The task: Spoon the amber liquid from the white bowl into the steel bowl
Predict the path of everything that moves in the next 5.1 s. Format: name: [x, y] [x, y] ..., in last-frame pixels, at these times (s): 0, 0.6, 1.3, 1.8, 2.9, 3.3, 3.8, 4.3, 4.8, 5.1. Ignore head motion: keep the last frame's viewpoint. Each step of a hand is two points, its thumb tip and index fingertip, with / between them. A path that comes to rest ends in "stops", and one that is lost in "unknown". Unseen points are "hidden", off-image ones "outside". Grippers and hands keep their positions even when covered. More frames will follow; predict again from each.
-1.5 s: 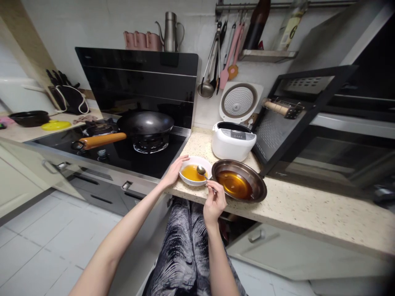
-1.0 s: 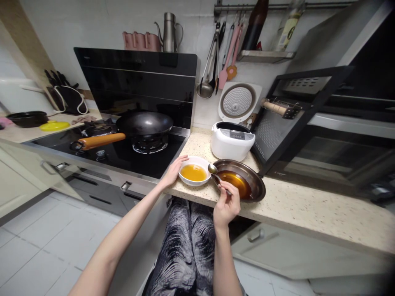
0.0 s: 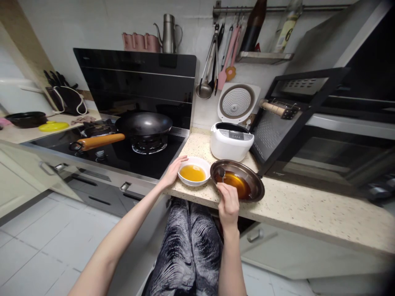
small metal spoon: [223, 179] [207, 177] [199, 180] [199, 177] [209, 177] [221, 178] [225, 178] [226, 179] [209, 177] [202, 179]
right hand: [225, 195]/[215, 185] [212, 189]/[207, 187] [203, 183]/[199, 182] [204, 185]/[200, 183] [215, 188]/[211, 185] [227, 189]/[224, 186] [226, 191]/[221, 184] [228, 194]/[218, 186] [214, 190]/[209, 187] [205, 186]/[200, 183]

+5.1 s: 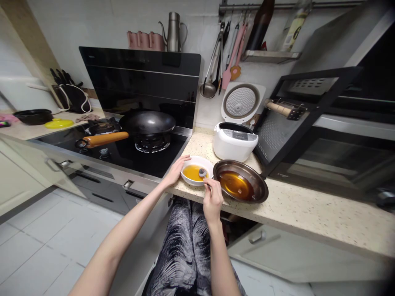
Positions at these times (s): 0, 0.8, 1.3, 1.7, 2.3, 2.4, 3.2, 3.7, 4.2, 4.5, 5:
small metal spoon: [206, 179] [204, 177] [206, 178] [212, 177] [229, 180] [229, 180] [218, 177] [204, 179] stops
right hand: [208, 185]/[203, 182] [207, 185]/[202, 183] [210, 187]/[205, 186] [217, 189]/[213, 186] [231, 190]/[228, 185] [229, 190]/[225, 185] [224, 191]/[220, 188] [209, 184]/[204, 181] [208, 183]/[204, 181] [208, 184]/[203, 181] [211, 187]/[207, 184]

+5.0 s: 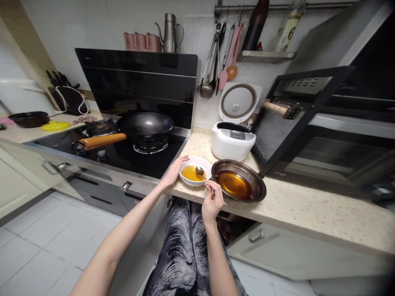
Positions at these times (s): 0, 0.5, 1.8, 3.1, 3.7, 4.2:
small metal spoon: [204, 177] [212, 177] [223, 180] [202, 179] [202, 177] [207, 176]
right hand: [209, 186]/[205, 184] [218, 187]/[215, 185] [225, 193]/[217, 185] [206, 182]/[202, 181] [208, 186]/[203, 183] [213, 186]/[210, 184]

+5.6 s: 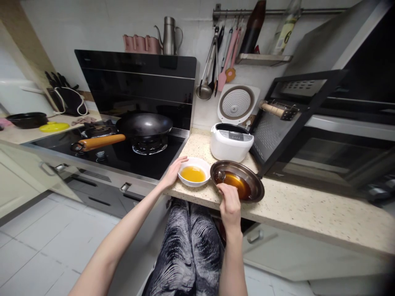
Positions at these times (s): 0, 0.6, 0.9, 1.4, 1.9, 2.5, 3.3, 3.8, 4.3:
small metal spoon: [222, 181] [206, 178] [201, 179] [201, 179] [200, 177] [202, 179] [218, 178] [223, 180] [223, 180]
right hand: [226, 195]/[215, 185] [213, 188]/[208, 186] [207, 184]/[201, 182] [205, 183]/[201, 182] [205, 186]/[200, 183] [207, 188]/[202, 186] [225, 190]/[222, 188] [227, 190]/[223, 186] [224, 194]/[216, 186]

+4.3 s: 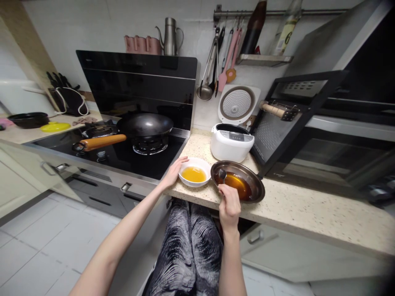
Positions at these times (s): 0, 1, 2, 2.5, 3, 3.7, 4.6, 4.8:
small metal spoon: [223, 181] [201, 180] [201, 178] [205, 179] [217, 179] [222, 181] [202, 179] [201, 180]
right hand: [225, 195]/[216, 186] [205, 184]/[201, 182] [205, 187]/[201, 184] [210, 189]/[206, 186] [224, 190]/[220, 187] [224, 194]/[216, 187] [207, 186]/[202, 184] [205, 184]/[201, 181]

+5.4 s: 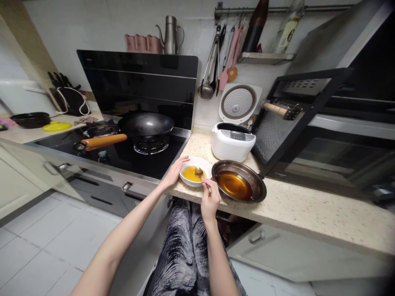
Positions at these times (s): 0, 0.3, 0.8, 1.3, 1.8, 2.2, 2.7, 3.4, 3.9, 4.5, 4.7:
small metal spoon: [202, 178] [203, 177] [203, 177] [207, 178] [222, 178] [226, 181] [226, 179] [203, 179] [202, 178] [205, 178] [207, 178]
right hand: [206, 184]/[201, 182] [208, 186]/[203, 184] [208, 187]/[204, 186] [212, 187]/[208, 186] [228, 189]/[224, 187] [229, 189]/[226, 185] [226, 193]/[221, 186] [208, 183]/[203, 182] [206, 183]/[202, 181] [209, 187]/[205, 184] [211, 187]/[207, 185]

